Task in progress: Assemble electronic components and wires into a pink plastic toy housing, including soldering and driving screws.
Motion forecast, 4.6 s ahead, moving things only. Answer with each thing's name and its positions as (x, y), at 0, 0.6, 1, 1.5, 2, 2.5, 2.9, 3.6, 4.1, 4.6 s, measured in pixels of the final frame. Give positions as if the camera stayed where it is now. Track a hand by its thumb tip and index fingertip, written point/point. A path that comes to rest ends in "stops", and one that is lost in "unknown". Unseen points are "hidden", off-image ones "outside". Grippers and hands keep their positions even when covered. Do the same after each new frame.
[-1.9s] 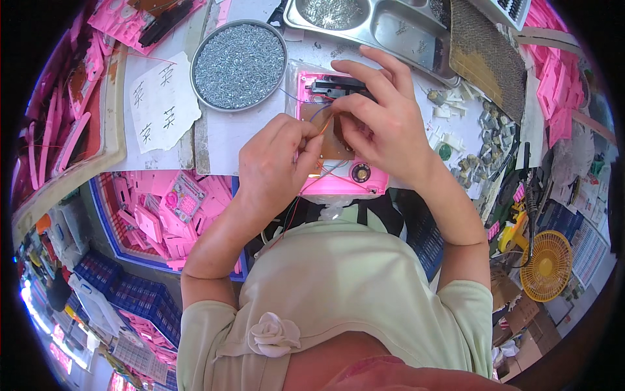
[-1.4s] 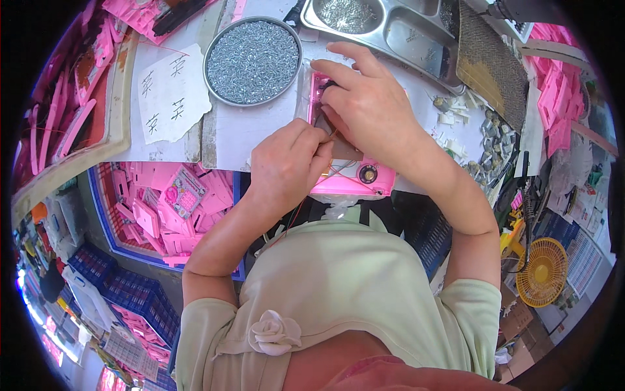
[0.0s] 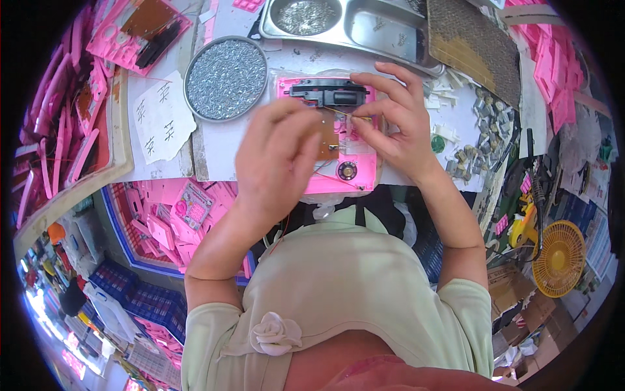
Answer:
black soldering iron: (540, 195) (540, 195) (540, 195) (540, 195) (541, 238) (444, 166) (436, 159) (452, 161) (459, 162) (459, 160)
yellow and green wire pair: (342, 114) (364, 117) (360, 118) (369, 123) (367, 124) (366, 124) (366, 124) hidden hidden hidden
left hand: (310, 129)/(309, 105) (348, 119)/(351, 114) (347, 122)/(344, 117) (351, 129)/(353, 124) (347, 131)/(349, 125) (349, 134)/(351, 128) stops
right hand: (357, 122)/(362, 114) (366, 121)/(370, 113) (361, 125)/(366, 110) (527, 222)/(524, 215) (533, 272)/(539, 259) (412, 179)/(427, 166) (407, 175)/(422, 162) (418, 179)/(436, 165) stops

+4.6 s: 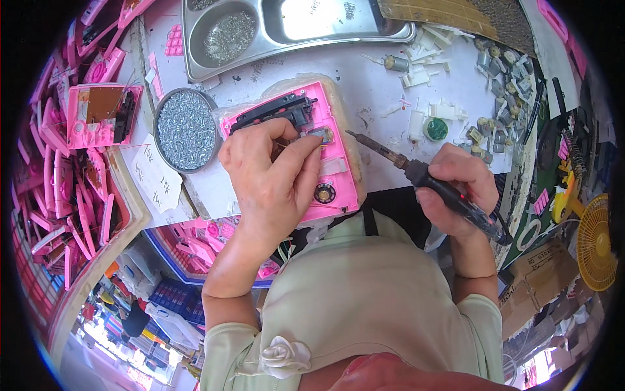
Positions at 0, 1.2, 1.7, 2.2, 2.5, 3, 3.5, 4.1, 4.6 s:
black soldering iron: (430, 182) (399, 179) (402, 182) (391, 194) (376, 207) (361, 158) (302, 112) (305, 111) (289, 115)
yellow and green wire pair: hidden (321, 133) (306, 137) (291, 141) stops
red and blue wire pair: hidden hidden hidden (248, 141) (250, 146) (279, 132) (284, 133) (285, 131) (277, 140)
left hand: (314, 153)/(315, 141) (314, 144)/(314, 136) (316, 143)/(313, 135) (247, 160)/(235, 148) (237, 162)/(231, 158) (274, 137)/(264, 124) (290, 141)/(285, 130) (281, 145)/(281, 127) (282, 145)/(265, 114)
right hand: (411, 189)/(432, 170) (385, 183)/(400, 168) (387, 185)/(404, 171) (403, 180)/(424, 160) (407, 179)/(430, 160) (349, 164)/(352, 113) (295, 136)/(270, 90) (296, 134)/(275, 88) (289, 147)/(253, 104)

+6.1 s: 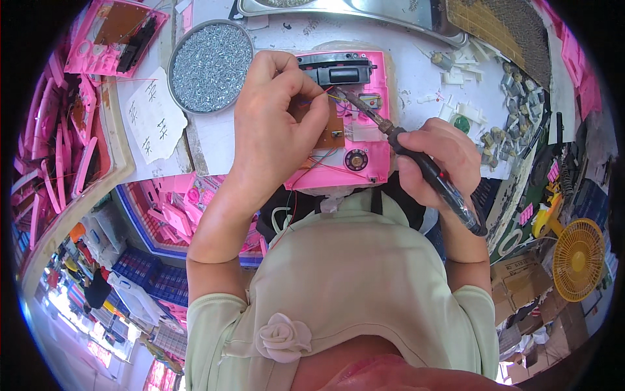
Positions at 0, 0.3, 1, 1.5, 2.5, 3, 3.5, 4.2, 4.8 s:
black soldering iron: (412, 150) (408, 147) (413, 153) (407, 147) (408, 149) (428, 160) (434, 161) (455, 155) (425, 128)
thin red speaker wire pair: (337, 169) (337, 169) (337, 169) (337, 169) (337, 169) (337, 169) (337, 169) (347, 149) (355, 133)
left hand: (318, 99)/(310, 97) (319, 97)/(311, 95) (321, 97)/(315, 93) (312, 95)/(309, 91) (318, 98)/(311, 89) (317, 98)/(310, 90) (309, 94)/(305, 88) (354, 142)/(357, 129) (348, 132)/(349, 124)
right hand: (397, 152)/(402, 132) (391, 150)/(396, 131) (398, 151)/(395, 137) (393, 142)/(387, 128) (394, 146)/(391, 133) (411, 155)/(416, 141) (416, 153)/(424, 140) (441, 154)/(453, 137) (397, 141)/(409, 104)

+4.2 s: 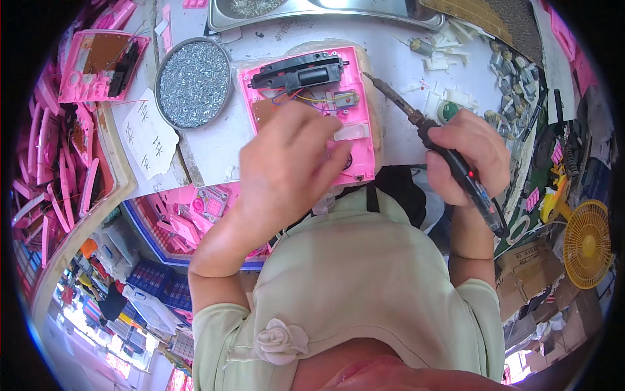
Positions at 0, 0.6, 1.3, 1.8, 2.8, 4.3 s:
black soldering iron: (439, 145) (418, 127) (438, 190) (411, 182) (419, 188) (410, 183)
thin red speaker wire pair: (328, 149) (333, 133) (340, 141) (336, 147) (336, 146) (344, 151)
left hand: (336, 142)/(336, 128) (331, 132)/(330, 124) (332, 142)/(332, 134) (324, 145)/(331, 134) (323, 146)/(330, 136) (320, 155)/(332, 145)
right hand: (425, 145)/(433, 126) (379, 137)/(385, 97) (428, 188)/(427, 170) (406, 185)/(404, 166) (416, 187)/(416, 170) (405, 186)/(404, 166)

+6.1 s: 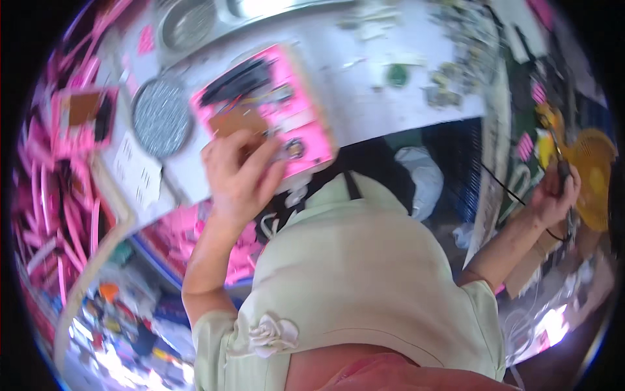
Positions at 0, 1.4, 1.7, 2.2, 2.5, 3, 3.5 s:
black soldering iron: (561, 166) (558, 105) stops
left hand: (276, 163)/(276, 138) (277, 152)/(281, 134) (277, 157)/(280, 135) (283, 128)/(278, 99) (285, 126)/(280, 103) (292, 127)/(286, 100) (277, 129)/(272, 105)
right hand: (567, 181)/(568, 166) (405, 102)/(405, 69) (321, 123)/(316, 111) (295, 98)/(311, 88) (300, 93)/(313, 88) (304, 82)/(311, 84) (302, 88)/(312, 88)

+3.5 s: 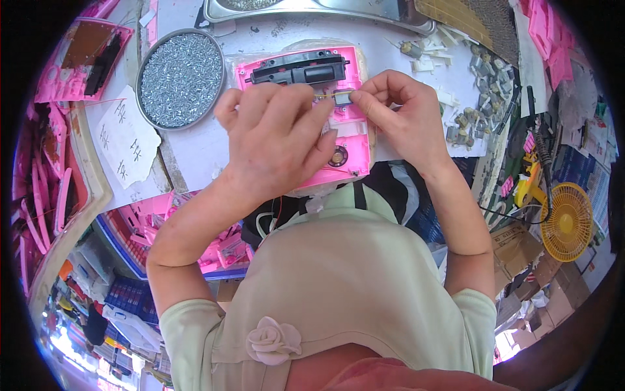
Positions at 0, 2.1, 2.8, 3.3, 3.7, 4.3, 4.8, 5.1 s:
pink plastic back cover: hidden (517, 99) (305, 71) (313, 117) (302, 118) (306, 124) stops
left hand: (320, 129)/(330, 105) (331, 129)/(345, 95) (309, 120)/(284, 54) (299, 144)/(238, 78) (280, 153)/(234, 102) (289, 192)/(255, 127) (181, 101)/(174, 96) (184, 86)/(176, 94)
right hand: (355, 96)/(360, 98) (536, 130)/(543, 111) (405, 98)/(409, 39) (361, 134)/(368, 88) (349, 129)/(339, 97) (356, 125)/(341, 101) (316, 85)/(290, 65) (198, 60)/(207, 52)

